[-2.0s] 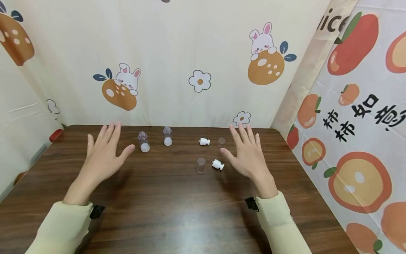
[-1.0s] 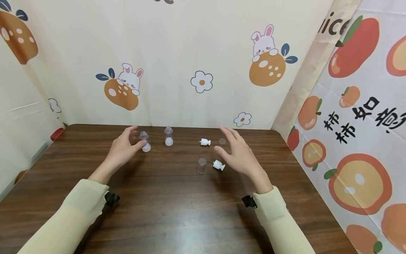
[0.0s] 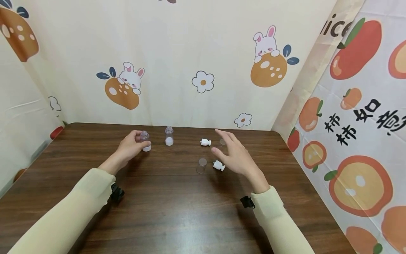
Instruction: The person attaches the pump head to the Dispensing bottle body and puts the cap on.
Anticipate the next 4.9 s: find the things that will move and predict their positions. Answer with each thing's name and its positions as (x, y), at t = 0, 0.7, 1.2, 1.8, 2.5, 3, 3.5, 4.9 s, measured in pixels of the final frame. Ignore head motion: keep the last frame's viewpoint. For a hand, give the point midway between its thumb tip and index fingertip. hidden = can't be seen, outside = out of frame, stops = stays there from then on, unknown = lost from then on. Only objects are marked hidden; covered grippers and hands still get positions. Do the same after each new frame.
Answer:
clear dispensing bottle body: (146, 141) (146, 141) (147, 140) (155, 140) (164, 142) (167, 146) stops
white pump head: (219, 166) (219, 166) (219, 166) (219, 166) (219, 166) (219, 166) (218, 164) (220, 153)
left hand: (145, 138) (146, 141) (148, 140) (156, 139) (165, 144) (169, 147) stops
right hand: (213, 139) (213, 141) (214, 142) (216, 148) (220, 157) (218, 162) (218, 165) (219, 156)

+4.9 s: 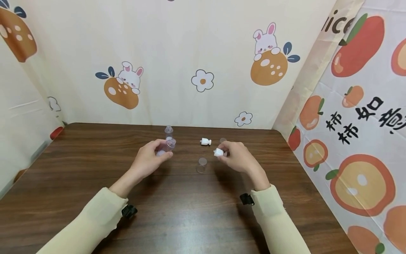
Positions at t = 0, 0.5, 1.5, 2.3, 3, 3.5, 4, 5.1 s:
clear dispensing bottle body: (167, 147) (166, 147) (172, 149) (174, 150) (174, 149) (175, 150) (173, 154) (175, 158)
white pump head: (219, 152) (212, 149) (196, 143) (189, 141) (186, 141) (185, 144) (184, 148) (187, 152)
left hand: (169, 149) (168, 149) (173, 150) (176, 150) (176, 150) (177, 151) (175, 155) (177, 160)
right hand: (219, 155) (209, 151) (193, 144) (187, 142) (185, 143) (184, 145) (182, 149) (185, 153)

